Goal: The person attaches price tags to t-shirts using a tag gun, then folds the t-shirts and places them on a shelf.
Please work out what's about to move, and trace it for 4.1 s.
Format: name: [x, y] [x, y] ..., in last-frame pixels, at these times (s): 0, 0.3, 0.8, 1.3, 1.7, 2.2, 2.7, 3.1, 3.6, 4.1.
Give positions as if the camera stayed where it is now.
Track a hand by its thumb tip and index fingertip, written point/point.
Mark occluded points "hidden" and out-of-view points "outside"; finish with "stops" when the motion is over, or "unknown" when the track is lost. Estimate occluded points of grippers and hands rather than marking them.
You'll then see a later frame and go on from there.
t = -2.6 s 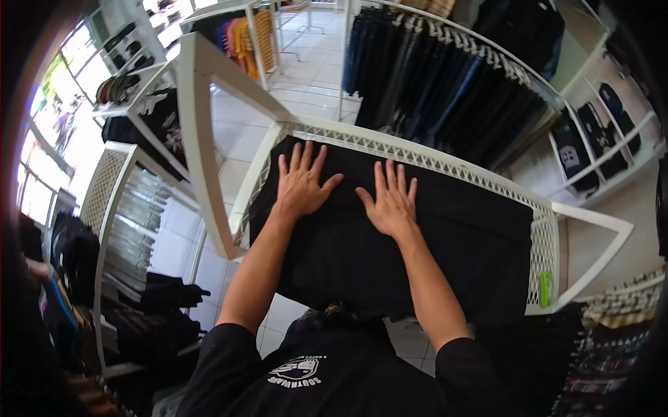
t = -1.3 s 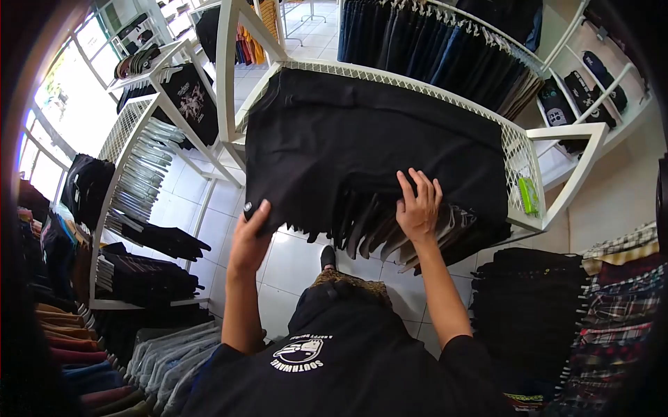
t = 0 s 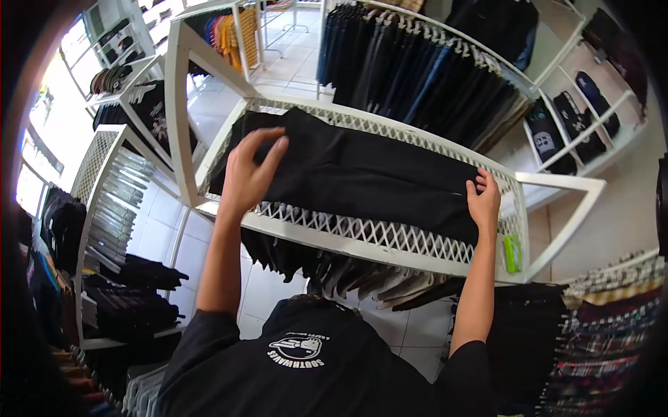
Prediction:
black t-shirt with red bar print: [355, 177] [324, 169] [319, 159] [366, 172] [413, 184] [394, 183] [347, 162] [272, 160] [273, 169] [281, 134]
left hand: [284, 144]/[280, 132] [227, 188]/[213, 176] [242, 172]/[236, 155] [359, 197]/[363, 184] [462, 245]/[466, 230] [487, 239]/[487, 232] [335, 169]/[340, 175] [203, 175]/[205, 181] [224, 180]/[206, 175] [214, 153]/[195, 127]
right hand: [470, 182]/[480, 169] [345, 137]/[355, 130] [312, 131]/[316, 125] [456, 220]/[465, 210] [492, 215]/[497, 203] [478, 173]/[481, 168] [405, 98]/[395, 92] [258, 94]/[263, 93] [251, 117]/[257, 108] [314, 47]/[319, 39]

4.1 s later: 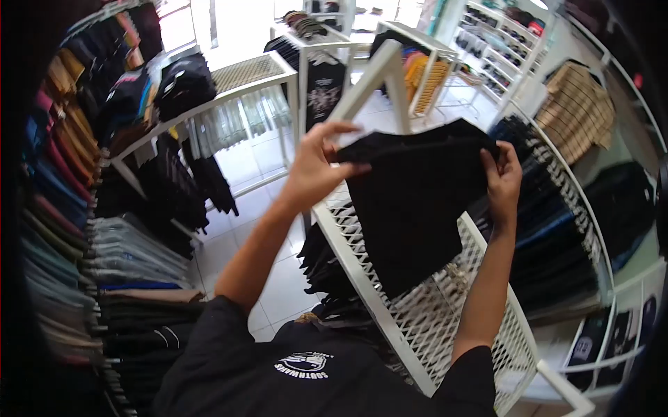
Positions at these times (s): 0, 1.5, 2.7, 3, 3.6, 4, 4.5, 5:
black t-shirt with red bar print: [412, 198] [391, 267] [383, 272] [381, 269] [374, 284] [280, 251] [163, 192] [163, 113]
left hand: [358, 168]/[360, 137] [331, 250]/[323, 239] [339, 270]/[334, 258] [352, 281]/[340, 264] [336, 273]/[325, 249] [238, 235]/[241, 211] [137, 189]/[143, 173] [143, 112]/[145, 105]
right hand: [481, 151]/[488, 148] [413, 306]/[423, 281] [434, 282]/[438, 276] [415, 231]/[421, 233] [403, 237]/[400, 244] [325, 219]/[321, 213] [188, 161]/[193, 154] [187, 86]/[190, 82]

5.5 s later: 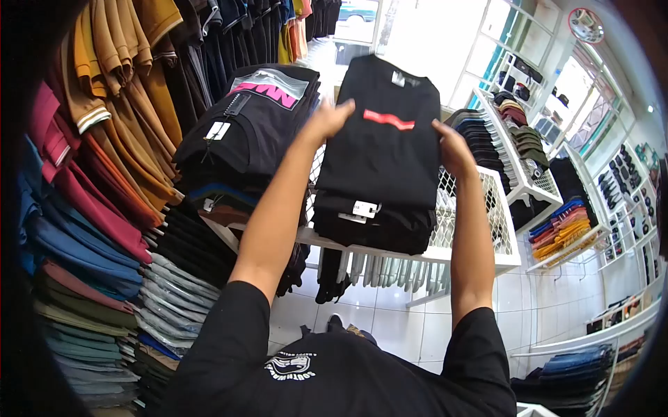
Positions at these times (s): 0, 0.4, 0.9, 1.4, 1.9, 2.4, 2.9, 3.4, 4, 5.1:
black t-shirt with red bar print: [383, 130] [381, 149] [382, 157] [383, 155] [380, 161] [379, 172] [380, 165] [386, 161] stops
left hand: [350, 107]/[336, 95] [354, 138]/[333, 119] [346, 174]/[331, 154] [344, 148]/[338, 120] [385, 141]/[381, 127] [380, 117]/[368, 108] [376, 131]/[364, 120] [317, 290]/[315, 263] [313, 291]/[320, 277] [319, 274]/[325, 259]
right hand: [432, 123]/[422, 127] [421, 139]/[423, 140] [430, 175]/[437, 167] [439, 174]/[454, 162] [397, 143]/[403, 137] [394, 122]/[405, 117] [391, 144]/[402, 133] [362, 285]/[373, 267] [332, 278]/[336, 268] [334, 270]/[343, 261]

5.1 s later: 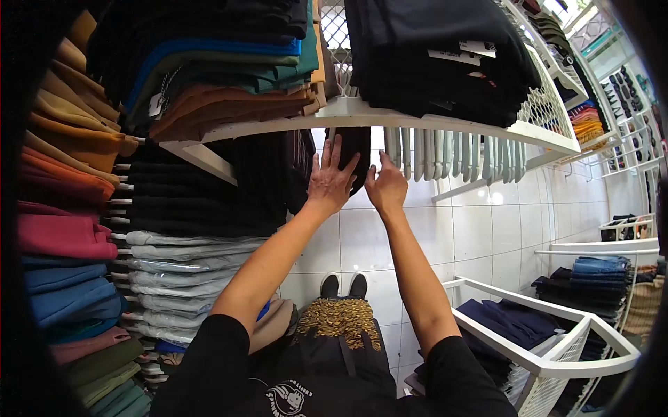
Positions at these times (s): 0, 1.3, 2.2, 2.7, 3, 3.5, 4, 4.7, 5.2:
black t-shirt with pink print: [361, 156] [366, 184] [383, 280] [438, 404] outside outside outside outside outside
white hanger with red logo: hidden [380, 162] [386, 251] [464, 374] outside outside outside outside outside
left hand: [354, 177]/[358, 154] [351, 182]/[359, 159] [368, 243]/[359, 208] [457, 381]/[466, 371] outside outside outside outside outside
right hand: [374, 168]/[382, 153] [367, 192]/[377, 195] [398, 309]/[405, 306] [469, 407]/[479, 405] outside outside outside outside outside

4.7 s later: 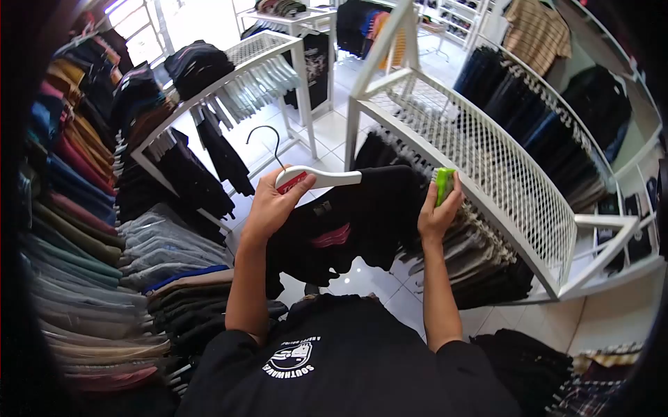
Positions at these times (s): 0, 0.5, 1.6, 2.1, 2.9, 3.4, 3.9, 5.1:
black t-shirt with pink print: [334, 229] [262, 192] [241, 177] [235, 188] [241, 178] [227, 195] [231, 171] [230, 167]
white hanger with red logo: [297, 179] [227, 158] [228, 162] [235, 173] [234, 181] [232, 174] [214, 136] [213, 125]
green lint brush: [443, 185] [380, 147] [327, 128] [332, 119] [282, 131] [285, 117] [268, 160] [253, 152]
left hand: [314, 175]/[309, 179] [239, 153]/[240, 158] [239, 164]/[239, 151] [239, 180]/[238, 160] [231, 182]/[238, 166] [229, 176]/[235, 160] [224, 130]/[225, 142] [219, 117]/[220, 134]
right hand: [434, 182]/[454, 171] [370, 145]/[395, 133] [321, 131]/[335, 112] [327, 122]/[341, 104] [280, 140]/[284, 117] [283, 126]/[289, 105] [270, 170]/[272, 147] [253, 167]/[263, 132]

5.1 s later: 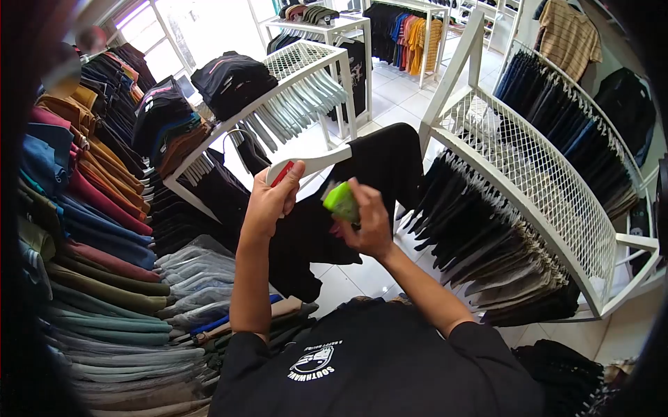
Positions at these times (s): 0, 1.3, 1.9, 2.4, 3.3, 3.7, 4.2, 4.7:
black t-shirt with pink print: [318, 224] [331, 223] [328, 238] [322, 244] [322, 247] [326, 242] [340, 233] [332, 188]
white hanger with red logo: [289, 171] [294, 203] [315, 218] [318, 227] [317, 224] [312, 199] [329, 162] [302, 141]
green lint brush: [341, 201] [419, 150] [370, 165] [359, 182] [383, 177] [385, 191] [385, 210] [349, 238]
left hand: [298, 162]/[299, 181] [310, 206]/[308, 195] [313, 225]/[323, 201] [315, 228]/[323, 210] [315, 230]/[320, 208] [326, 213]/[317, 198] [336, 171]/[324, 172] [310, 139]/[307, 153]
right hand: [339, 217]/[355, 179] [409, 152]/[431, 133] [367, 175]/[370, 147] [363, 187]/[366, 158] [380, 185]/[386, 159] [382, 202]/[377, 178] [372, 236]/[375, 204] [346, 254]/[344, 217]

